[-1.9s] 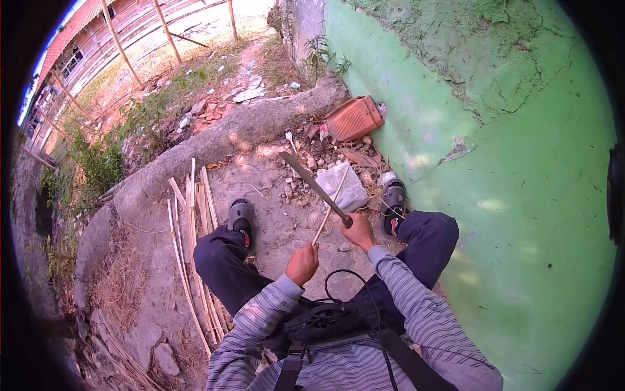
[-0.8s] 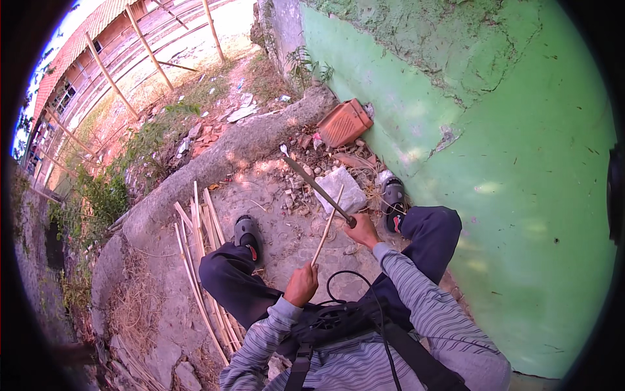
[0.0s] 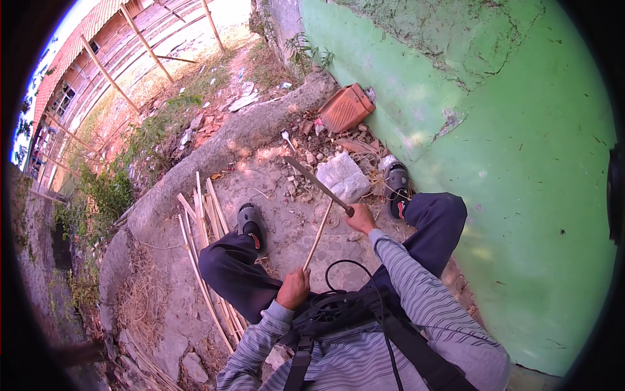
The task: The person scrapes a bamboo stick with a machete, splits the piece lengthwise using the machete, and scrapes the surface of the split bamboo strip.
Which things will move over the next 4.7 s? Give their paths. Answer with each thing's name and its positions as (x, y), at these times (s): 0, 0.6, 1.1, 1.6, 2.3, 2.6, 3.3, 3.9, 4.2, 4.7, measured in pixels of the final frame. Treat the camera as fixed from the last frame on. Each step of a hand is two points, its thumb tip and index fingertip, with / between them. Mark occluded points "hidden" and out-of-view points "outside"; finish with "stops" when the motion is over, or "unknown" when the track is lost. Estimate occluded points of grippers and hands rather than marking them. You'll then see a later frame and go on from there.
machete: (321, 187) (345, 198) (345, 210) (357, 181) (310, 193) (304, 199) (310, 190) (304, 199) (298, 209) (299, 205)
bamboo strip: (311, 252) (302, 247) (317, 236) (305, 212) (317, 217) (316, 219) (317, 219) (318, 223) stops
left hand: (311, 274)/(305, 276) (298, 265)/(296, 277) (299, 258)/(302, 274) (300, 231)/(299, 244) (317, 235)/(306, 243) (315, 235)/(307, 242) (312, 241)/(305, 244) (318, 242)/(308, 241) stops
right hand: (346, 215)/(349, 211) (341, 229)/(347, 231) (341, 235)/(348, 240) (342, 209)/(350, 216) (336, 222)/(340, 222) (333, 227)/(336, 224) (336, 221)/(339, 220) (336, 224)/(338, 223) stops

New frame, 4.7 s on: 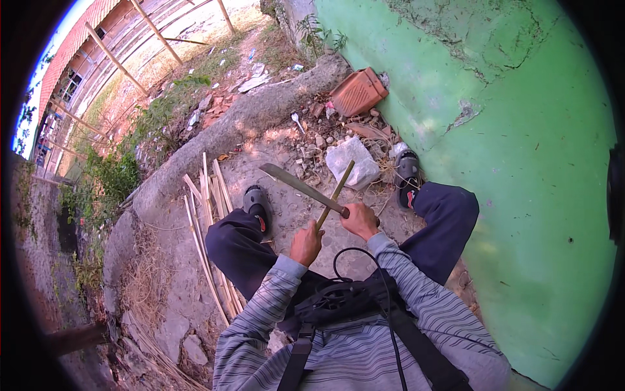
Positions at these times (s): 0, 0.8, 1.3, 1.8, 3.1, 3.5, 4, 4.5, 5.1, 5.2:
machete: (307, 190) (309, 186) (307, 182) (305, 182) (311, 186) (322, 180) (320, 184) (336, 177) (333, 182) (334, 185)
bamboo strip: (325, 212) (324, 213) (321, 212) (320, 212) (322, 216) (322, 219) (319, 221) (317, 232) (312, 241) (310, 240)
left hand: (323, 231)/(313, 229) (324, 229)/(314, 237) (320, 231)/(311, 239) (318, 230)/(311, 237) (318, 236)/(312, 244) (320, 239)/(311, 249) (315, 242)/(308, 250) (315, 249)/(307, 257) (312, 260)/(305, 274) (310, 257)/(303, 271)
right hand: (343, 214)/(345, 214) (340, 217)/(346, 218) (338, 212)/(343, 212) (337, 215)/(340, 215) (341, 213)/(345, 212) (346, 208)/(349, 206) (347, 209)/(351, 209) (356, 208)/(359, 207) (354, 211)/(356, 212) (353, 212)/(355, 213)

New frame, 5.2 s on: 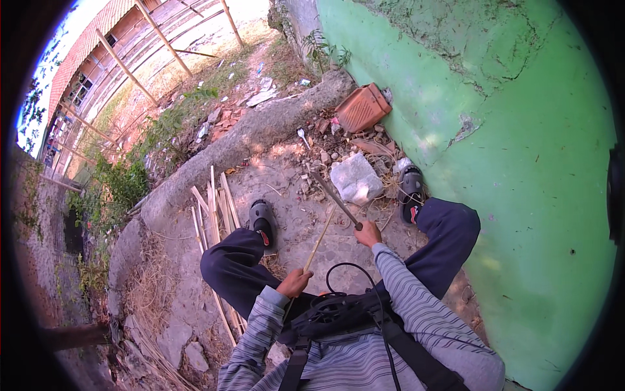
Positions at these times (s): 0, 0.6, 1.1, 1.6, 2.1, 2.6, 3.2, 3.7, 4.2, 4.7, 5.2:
machete: (338, 200) (347, 225) (345, 240) (345, 241) (352, 200) (317, 204) (312, 212) (312, 210) (313, 211) (306, 217) (309, 211)
bamboo strip: (312, 254) (302, 236) (310, 224) (306, 221) (318, 217) (330, 224) (331, 226) (329, 229) (328, 232) stops
left hand: (311, 271)/(305, 284) (306, 255)/(304, 259) (305, 251)/(307, 264) (301, 244)/(301, 261) (312, 233)/(313, 247) (326, 238)/(326, 251) (326, 243)/(324, 249) (326, 242)/(323, 249) (327, 244)/(324, 251) (322, 243)/(319, 250) (324, 245)/(319, 251)
right hand: (356, 228)/(359, 228) (356, 246)/(363, 245) (356, 259)/(361, 253) (356, 259)/(360, 255) (353, 226)/(359, 233) (341, 237)/(348, 231) (341, 243)/(343, 237) stops

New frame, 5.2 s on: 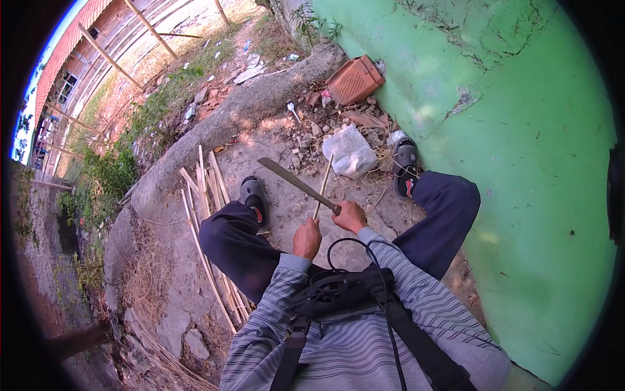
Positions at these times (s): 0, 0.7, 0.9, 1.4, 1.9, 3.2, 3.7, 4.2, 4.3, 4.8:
machete: (301, 185) (302, 187) (298, 190) (306, 184) (299, 195) (325, 170) (297, 196) (299, 195) (296, 199) (299, 192)
bamboo strip: (317, 206) (321, 206) (317, 207) (322, 209) (321, 211) (318, 228) (318, 209) (319, 211) (319, 213) (319, 217)
left hand: (318, 219)/(313, 227) (321, 221)/(314, 226) (317, 221)/(311, 226) (321, 223)/(315, 228) (321, 226)/(315, 231) (317, 244)/(311, 249) (319, 225)/(314, 230) (321, 225)/(314, 230) stops
right hand: (334, 215)/(338, 212) (336, 217)/(339, 215) (335, 215)/(337, 211) (336, 219)/(339, 216) (337, 222)/(340, 218) (348, 204)/(353, 203) (337, 222)/(339, 218) (335, 224)/(336, 221) (335, 224)/(336, 221) (335, 219)/(338, 217)

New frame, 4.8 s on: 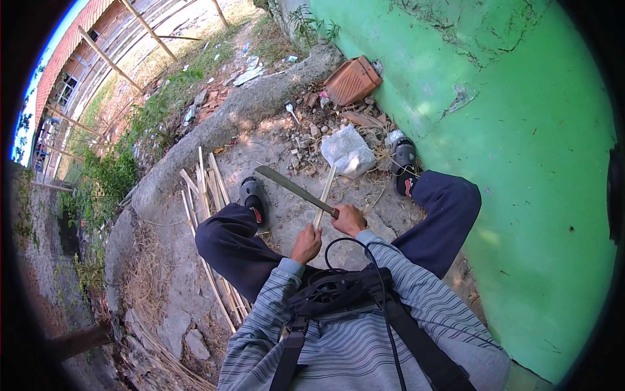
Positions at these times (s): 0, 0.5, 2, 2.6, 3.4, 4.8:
machete: (299, 191) (294, 201) (320, 228) (320, 224) (334, 221) (329, 191)
bamboo strip: (318, 215) (319, 214) (324, 233) (322, 231) (326, 231) (328, 223)
left hand: (321, 228)/(314, 231) (320, 230)/(313, 229) (323, 252)/(319, 252) (321, 251)/(317, 251) (325, 249)/(321, 249) (328, 234)/(320, 239)
right hand: (335, 217)/(337, 216) (332, 224)/(334, 221) (342, 249)/(347, 249) (343, 246)/(346, 245) (353, 243)/(357, 242) (350, 224)/(352, 222)

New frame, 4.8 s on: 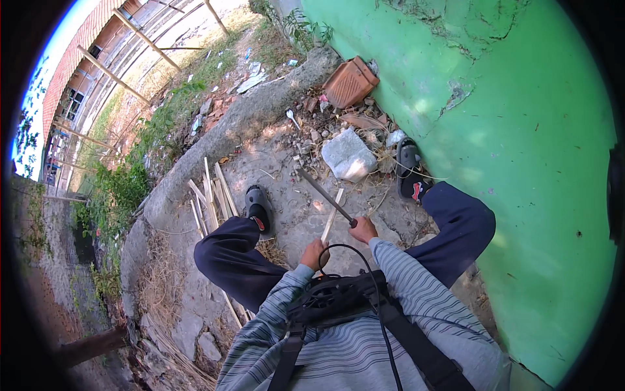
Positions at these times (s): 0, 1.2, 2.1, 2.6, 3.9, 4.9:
machete: (328, 197) (321, 177) (331, 167) (346, 160) (403, 139) (334, 153)
bamboo strip: (327, 230) (323, 230) (319, 236) (325, 227) (209, 236) (308, 226)
left hand: (327, 241)/(320, 246) (323, 246)/(317, 252) (315, 256)/(311, 262) (324, 249)/(318, 249) (262, 221)/(259, 213) (312, 219)/(315, 231)
right hand: (350, 229)/(353, 227) (347, 208)/(350, 205) (358, 199)/(361, 195) (341, 189)/(344, 197) (388, 148)/(383, 148) (349, 198)/(357, 200)

